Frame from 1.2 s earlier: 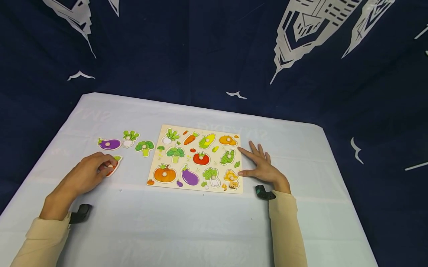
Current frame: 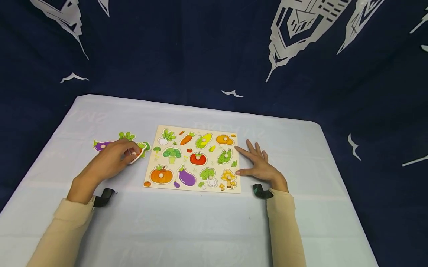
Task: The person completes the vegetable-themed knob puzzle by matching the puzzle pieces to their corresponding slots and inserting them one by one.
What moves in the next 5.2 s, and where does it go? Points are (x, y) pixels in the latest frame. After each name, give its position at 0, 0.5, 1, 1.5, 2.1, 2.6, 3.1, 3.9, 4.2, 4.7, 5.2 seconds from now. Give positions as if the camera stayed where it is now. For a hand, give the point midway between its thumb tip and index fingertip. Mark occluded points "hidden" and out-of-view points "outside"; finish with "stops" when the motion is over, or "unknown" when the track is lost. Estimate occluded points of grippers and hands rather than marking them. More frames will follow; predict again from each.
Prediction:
orange carrot puzzle piece: (136, 154) (152, 147) (167, 141) (180, 138) (188, 137) stops
left hand: (142, 156) (160, 148) (174, 143) (185, 139) (193, 140) (192, 140) (193, 140) (169, 135) (160, 138) (150, 145) (144, 148)

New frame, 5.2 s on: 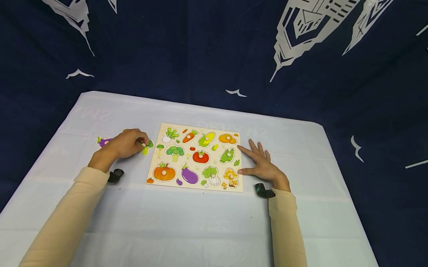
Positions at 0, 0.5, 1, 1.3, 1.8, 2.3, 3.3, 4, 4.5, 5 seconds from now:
green broccoli puzzle piece: (146, 146) (146, 146) (146, 144) (149, 144) (157, 144) (165, 147) (176, 151) stops
left hand: (148, 146) (148, 146) (149, 144) (152, 143) (160, 145) (168, 147) (180, 153) (181, 154) (182, 151) (171, 145)

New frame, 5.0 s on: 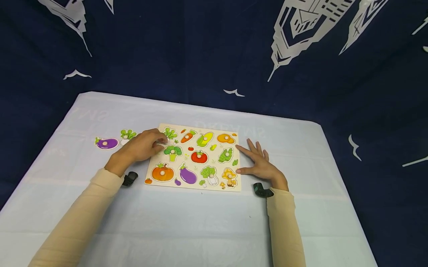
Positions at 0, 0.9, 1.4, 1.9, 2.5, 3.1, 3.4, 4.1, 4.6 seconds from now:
white radish puzzle piece with green leaves: (127, 137) (127, 137) (127, 137) (127, 137) (129, 138) (129, 137) (129, 137) (132, 137) (137, 136)
left hand: (169, 145) (151, 134) (140, 136) (131, 138) (131, 138) (131, 139) (132, 139) (135, 137) (140, 136)

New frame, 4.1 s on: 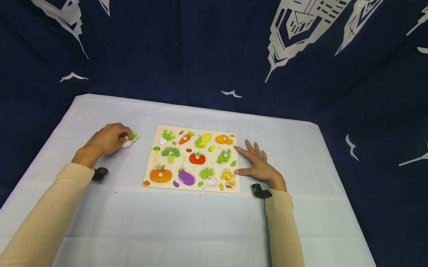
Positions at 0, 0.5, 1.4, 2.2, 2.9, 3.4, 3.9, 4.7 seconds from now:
white radish puzzle piece with green leaves: (130, 139) (134, 138) (153, 137) (165, 137) stops
left hand: (133, 139) (138, 138) (157, 138) (168, 139) (171, 138) (171, 139) (171, 139) (163, 137)

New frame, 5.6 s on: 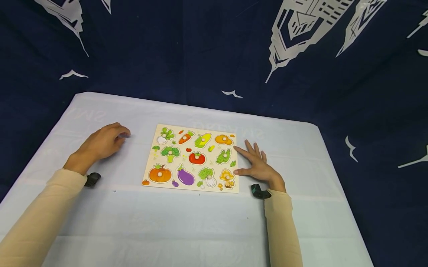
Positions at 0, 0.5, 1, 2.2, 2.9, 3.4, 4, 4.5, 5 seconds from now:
purple eggplant puzzle piece: (104, 145) (104, 145) (104, 145) (102, 145) (123, 144) (138, 146) (159, 157) (170, 163) (179, 168)
left hand: (131, 137) (116, 141) (106, 144) (105, 145) (127, 144) (143, 146) (165, 158) (177, 164) (183, 170)

